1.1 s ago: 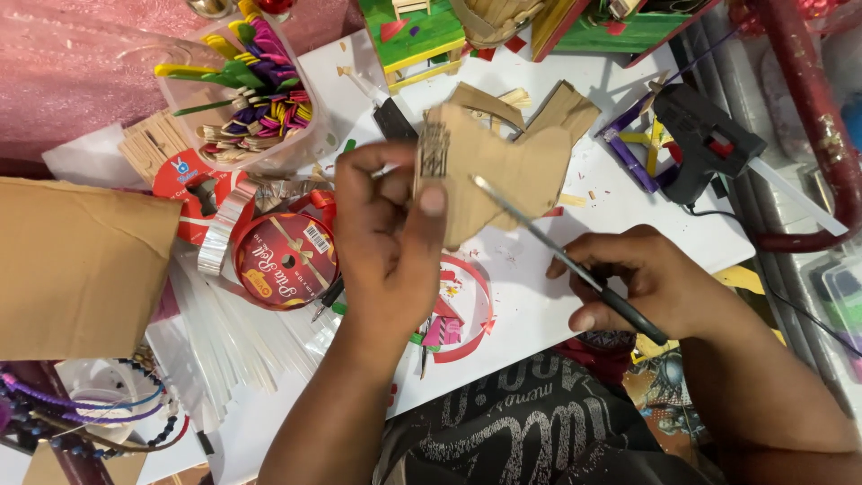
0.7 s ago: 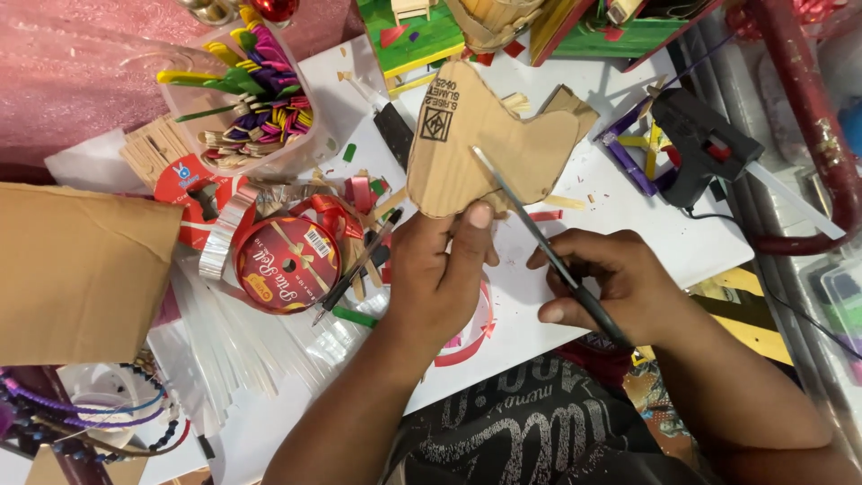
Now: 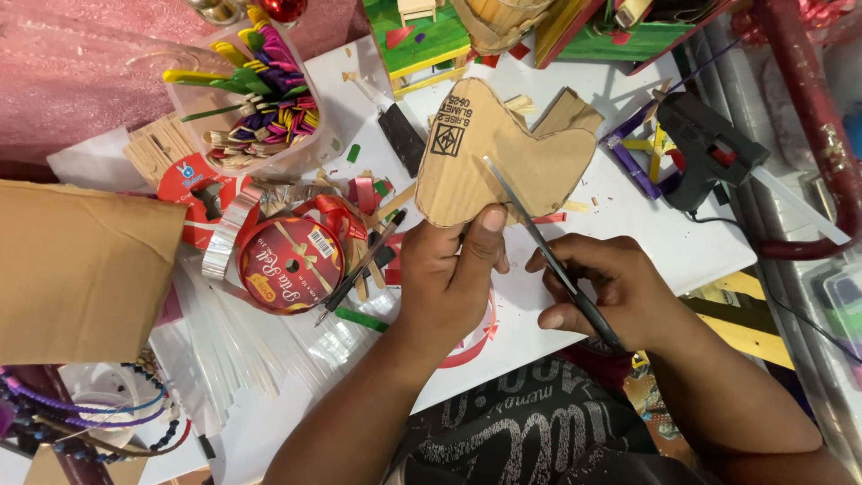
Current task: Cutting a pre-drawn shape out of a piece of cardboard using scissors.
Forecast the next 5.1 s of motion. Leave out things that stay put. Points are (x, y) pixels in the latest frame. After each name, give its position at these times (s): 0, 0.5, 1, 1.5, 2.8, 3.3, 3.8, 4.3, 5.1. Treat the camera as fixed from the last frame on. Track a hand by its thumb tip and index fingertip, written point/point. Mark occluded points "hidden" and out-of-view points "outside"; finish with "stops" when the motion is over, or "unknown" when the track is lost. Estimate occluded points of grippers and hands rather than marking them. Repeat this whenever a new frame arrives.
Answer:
boot-shaped cardboard cutout: (494, 156) (502, 163) (510, 168) (512, 171) (506, 250) (471, 221) (418, 224) (399, 226) (422, 231)
large black-handled scissors: (552, 259) (551, 256) (552, 256) (555, 259) (629, 202) (612, 145) (560, 188) (545, 230) (516, 132)
left hand: (492, 209)/(507, 237) (497, 213)/(510, 244) (500, 217)/(511, 249) (510, 220)/(512, 247) (509, 234)/(522, 219) (480, 221)/(490, 179) (406, 202)/(428, 143) (281, 192)/(418, 138) (328, 189)/(446, 156)
right hand: (543, 325)/(538, 275) (542, 324)/(538, 274) (543, 325)/(539, 273) (544, 322)/(538, 271) (548, 244)/(564, 166) (548, 212)/(557, 141) (573, 269)/(570, 216) (582, 282)/(550, 217) (522, 182)/(517, 155)

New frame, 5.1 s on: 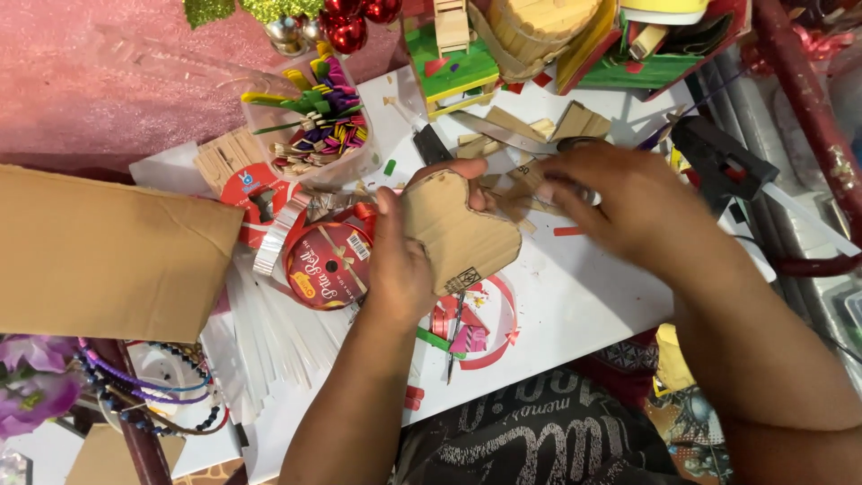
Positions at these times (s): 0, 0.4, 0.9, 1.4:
boot-shaped cardboard cutout: (455, 232) (470, 229) (456, 214) (501, 136)
left hand: (377, 191)/(478, 167) (423, 222)/(478, 149) (412, 209)/(450, 154) (491, 211)/(459, 147)
right hand: (546, 194)/(541, 169) (523, 237)/(516, 229) (514, 252)/(510, 250) (558, 166)/(526, 164)

